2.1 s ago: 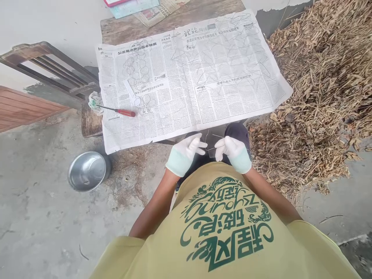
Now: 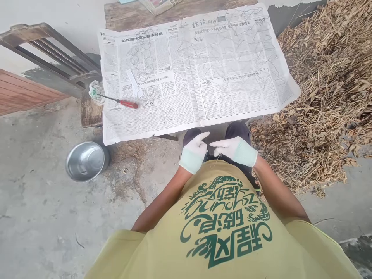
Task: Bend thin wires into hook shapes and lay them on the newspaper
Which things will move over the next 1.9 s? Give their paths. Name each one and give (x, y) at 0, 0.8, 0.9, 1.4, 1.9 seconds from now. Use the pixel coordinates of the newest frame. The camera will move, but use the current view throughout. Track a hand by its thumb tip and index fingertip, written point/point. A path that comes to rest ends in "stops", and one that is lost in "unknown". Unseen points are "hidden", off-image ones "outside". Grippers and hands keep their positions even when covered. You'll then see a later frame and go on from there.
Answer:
thin bent metal wire: (210, 151) (210, 152) (210, 153) (211, 138) (210, 137)
left hand: (204, 146)/(208, 133) (205, 147)/(208, 134) (204, 146)/(207, 134) (197, 139)/(198, 129) (189, 131)/(197, 131)
right hand: (217, 151)/(209, 147) (220, 152)/(207, 147) (219, 151)/(207, 144) (219, 146)/(216, 148) (220, 143)/(219, 151)

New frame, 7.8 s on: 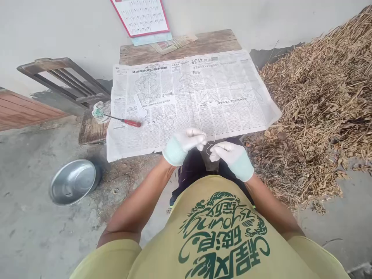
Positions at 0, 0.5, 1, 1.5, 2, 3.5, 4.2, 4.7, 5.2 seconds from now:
thin curved metal wire: (210, 147) (214, 148) (216, 157) (218, 154) (219, 148) (210, 154) (209, 152) (210, 151) (221, 150)
left hand: (206, 137)/(204, 141) (210, 134)/(207, 141) (214, 139)/(214, 144) (213, 146)/(219, 146) (209, 146)/(211, 153) (203, 145)/(210, 145) (203, 141)/(207, 141) (204, 139)/(206, 138) (215, 142)/(213, 143)
right hand: (215, 148)/(211, 150) (227, 142)/(222, 152) (232, 142)/(221, 148) (224, 144)/(226, 159) (226, 140)/(232, 156) (218, 149)/(208, 146) (216, 150)/(213, 153) (217, 155)/(214, 155) (234, 140)/(230, 147)

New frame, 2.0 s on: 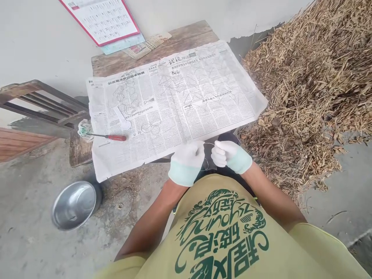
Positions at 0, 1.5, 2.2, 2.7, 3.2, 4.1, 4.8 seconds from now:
thin curved metal wire: (209, 147) (202, 154) (200, 153) (201, 152) (211, 149) (211, 148) (209, 155)
left hand: (198, 147)/(202, 154) (193, 147)/(200, 145) (192, 143)/(196, 142) (192, 141)/(195, 139) (204, 142)/(203, 143) (206, 149)/(211, 153) (199, 150)/(196, 158)
right hand: (214, 139)/(223, 154) (208, 149)/(197, 147) (206, 150)/(205, 153) (208, 155)/(206, 156) (222, 137)/(220, 144) (219, 144)/(212, 143) (221, 151)/(211, 154)

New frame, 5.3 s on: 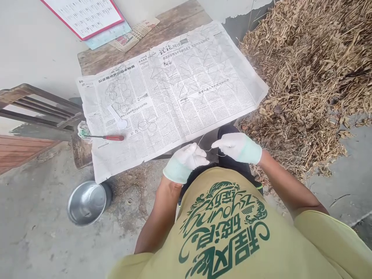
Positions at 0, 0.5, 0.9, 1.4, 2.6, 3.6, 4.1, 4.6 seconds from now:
thin curved metal wire: (208, 150) (209, 153) (210, 151) (210, 149) (209, 151) (213, 158) (217, 151) (207, 147)
left hand: (197, 144)/(198, 153) (201, 146)/(200, 153) (199, 144)/(201, 153) (201, 144)/(205, 152) (202, 151)/(207, 145) (204, 155)/(210, 149) (203, 143)/(206, 140) (217, 148)/(216, 156)
right hand: (221, 144)/(212, 148) (221, 145)/(210, 150) (220, 147)/(211, 148) (221, 143)/(214, 147) (225, 148)/(219, 149) (227, 159)/(231, 164) (227, 147)/(222, 149) (223, 147)/(225, 153)

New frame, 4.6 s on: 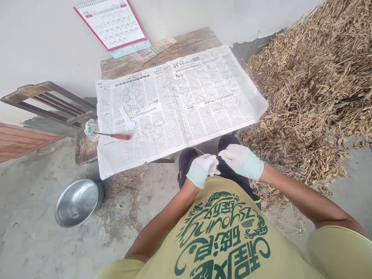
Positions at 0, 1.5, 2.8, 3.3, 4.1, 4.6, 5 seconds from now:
thin curved metal wire: (208, 154) (214, 155) (212, 149) (213, 148) (211, 145) stops
left hand: (218, 156)/(216, 163) (214, 158)/(213, 161) (221, 166)/(220, 170) (221, 166)/(221, 170) (219, 161)/(219, 166) (218, 153)/(221, 157) (217, 153)/(220, 156)
right hand: (223, 155)/(225, 161) (225, 156)/(223, 160) (227, 152)/(227, 164) (225, 147)/(227, 159) (224, 145)/(227, 156) (227, 139)/(228, 153) (223, 146)/(218, 144)

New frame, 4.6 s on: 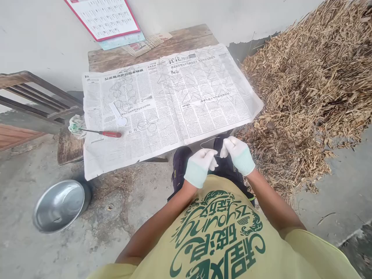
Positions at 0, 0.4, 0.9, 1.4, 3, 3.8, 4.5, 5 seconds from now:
thin curved metal wire: (209, 142) (207, 143) (207, 146) (211, 155) (215, 163) (219, 164) (213, 150) (213, 151)
left hand: (214, 152)/(217, 155) (213, 152)/(216, 154) (212, 156)/(214, 160) (208, 150)/(207, 148) (209, 157)/(208, 161) (207, 164)/(215, 160) (213, 160)/(214, 157) (208, 157)/(210, 153)
right hand: (223, 138)/(224, 151) (219, 144)/(214, 143) (215, 149)/(208, 148) (214, 150)/(210, 147) (217, 154)/(211, 150) (220, 154)/(214, 149) (226, 149)/(220, 146) (225, 151)/(219, 148)

